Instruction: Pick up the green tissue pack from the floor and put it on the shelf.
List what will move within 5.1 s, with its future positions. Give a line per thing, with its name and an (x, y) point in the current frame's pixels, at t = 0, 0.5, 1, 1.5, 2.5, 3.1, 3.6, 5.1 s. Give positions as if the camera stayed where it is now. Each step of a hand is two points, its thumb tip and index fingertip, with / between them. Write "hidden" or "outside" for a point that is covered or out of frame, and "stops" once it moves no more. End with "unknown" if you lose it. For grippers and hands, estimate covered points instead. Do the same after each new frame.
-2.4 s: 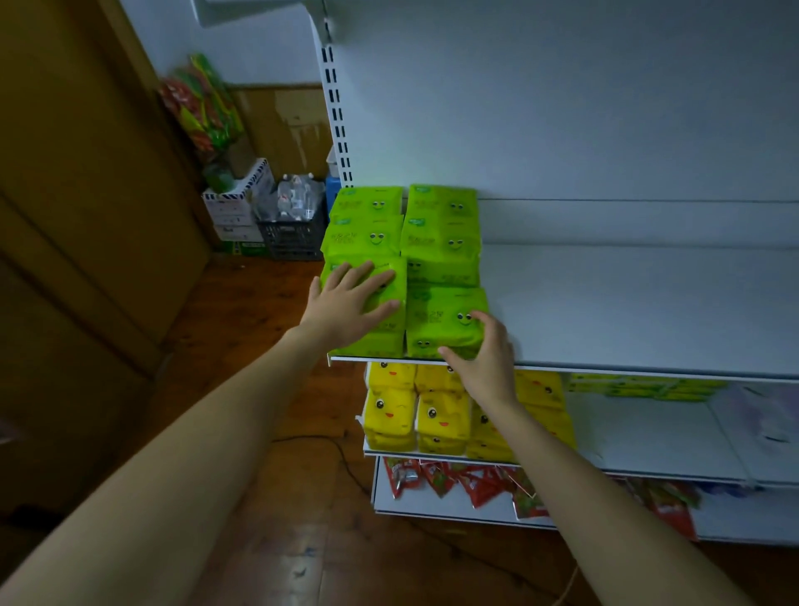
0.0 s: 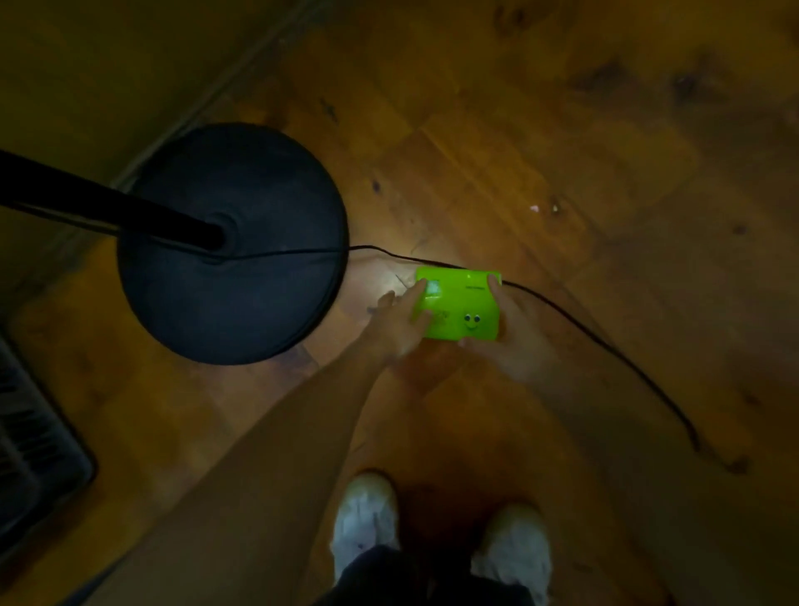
green tissue pack: (458, 304) (493, 313) hidden hidden hidden hidden hidden hidden
left hand: (428, 307)/(416, 277) (459, 314)/(446, 272) unknown
right hand: (459, 343)/(496, 273) (478, 352)/(524, 286) unknown

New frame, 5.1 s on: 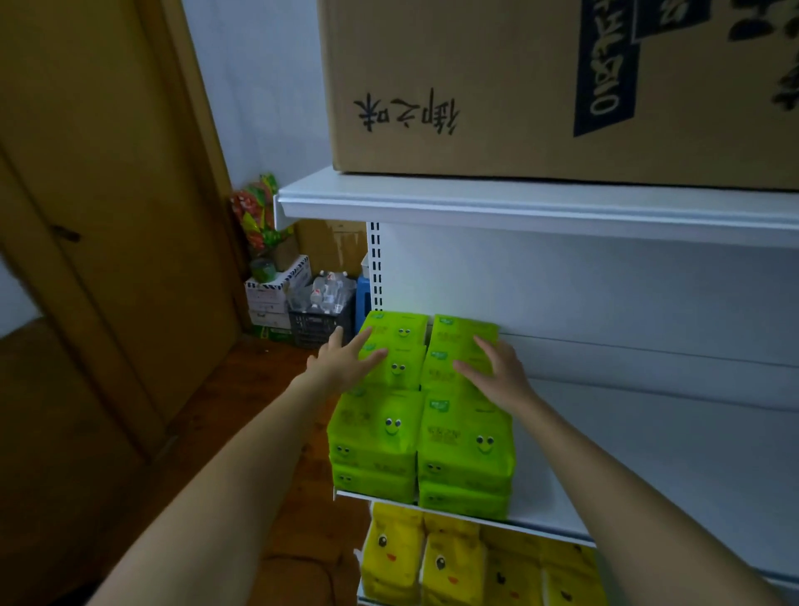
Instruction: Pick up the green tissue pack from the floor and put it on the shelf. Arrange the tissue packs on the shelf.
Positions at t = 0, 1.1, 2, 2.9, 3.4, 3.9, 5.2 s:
left hand: (385, 350)/(368, 326) (411, 354)/(395, 332) (410, 357)/(393, 327) (386, 458)/(377, 399) (385, 454)/(378, 396) (377, 487)/(354, 389) (408, 499)/(411, 416)
right hand: (454, 365)/(474, 337) (437, 373)/(458, 343) (430, 367)/(454, 336) (433, 483)/(455, 422) (448, 461)/(451, 414) (449, 497)/(489, 415) (414, 518)/(433, 430)

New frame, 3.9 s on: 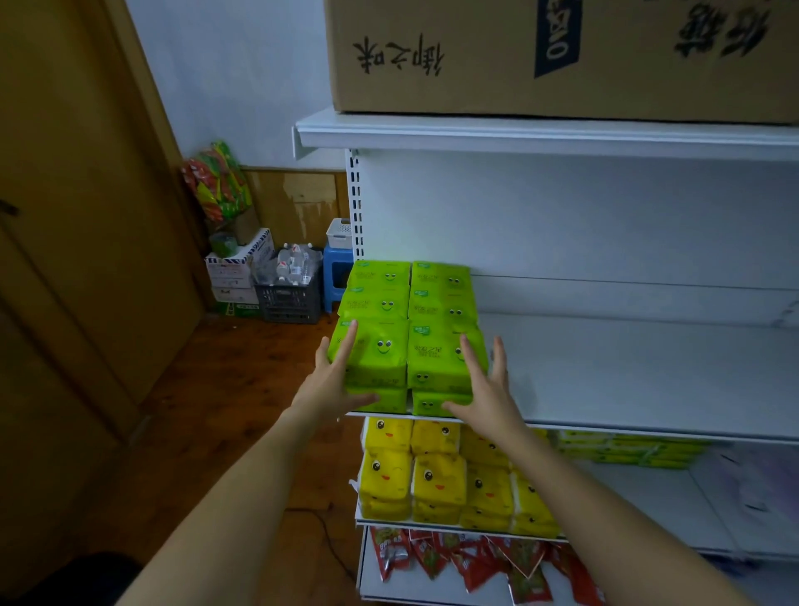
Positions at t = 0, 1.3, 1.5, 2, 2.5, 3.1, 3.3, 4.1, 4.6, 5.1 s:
left hand: (380, 397)/(353, 318) (412, 390)/(404, 338) (412, 391)/(403, 340) (431, 458)/(427, 400) (467, 535)/(446, 488) (415, 498)/(399, 452) (397, 466)/(386, 437) (396, 457)/(381, 431) (399, 457)/(388, 435) (399, 421)/(386, 398)
right hand: (440, 399)/(470, 330) (413, 419)/(425, 346) (416, 412)/(432, 341) (454, 464)/(470, 394) (497, 542)/(504, 463) (443, 509)/(455, 453) (432, 495)/(449, 442) (433, 473)/(444, 433) (427, 477)/(442, 437) (433, 426)/(447, 402)

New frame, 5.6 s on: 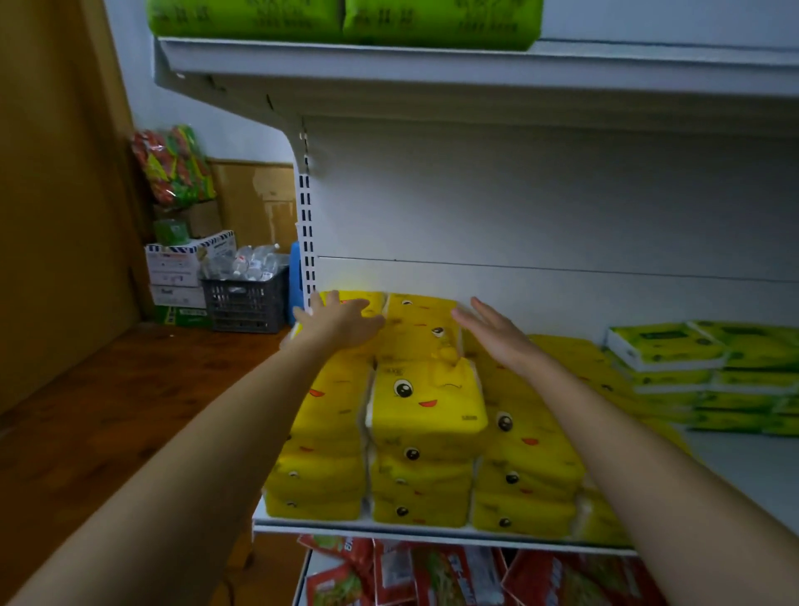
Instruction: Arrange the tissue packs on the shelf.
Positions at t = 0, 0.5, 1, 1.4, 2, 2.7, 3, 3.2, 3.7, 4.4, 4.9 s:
left hand: (382, 316)/(366, 295) (597, 476)/(572, 395) (558, 484)/(546, 394) (560, 490)/(540, 387) (555, 489)/(530, 386) (556, 583)/(541, 439) (549, 565)/(534, 431) (557, 552)/(544, 421) outside/(454, 503) (459, 585)/(422, 484) (392, 578)/(349, 484)
right hand: (449, 308)/(465, 295) (595, 486)/(576, 396) (593, 481)/(581, 409) (614, 445)/(590, 388) (568, 417)/(568, 394) (619, 576)/(595, 434) (612, 567)/(591, 432) (604, 558)/(594, 420) (492, 537)/(515, 415) (442, 441)/(490, 358) (443, 471)/(477, 374)

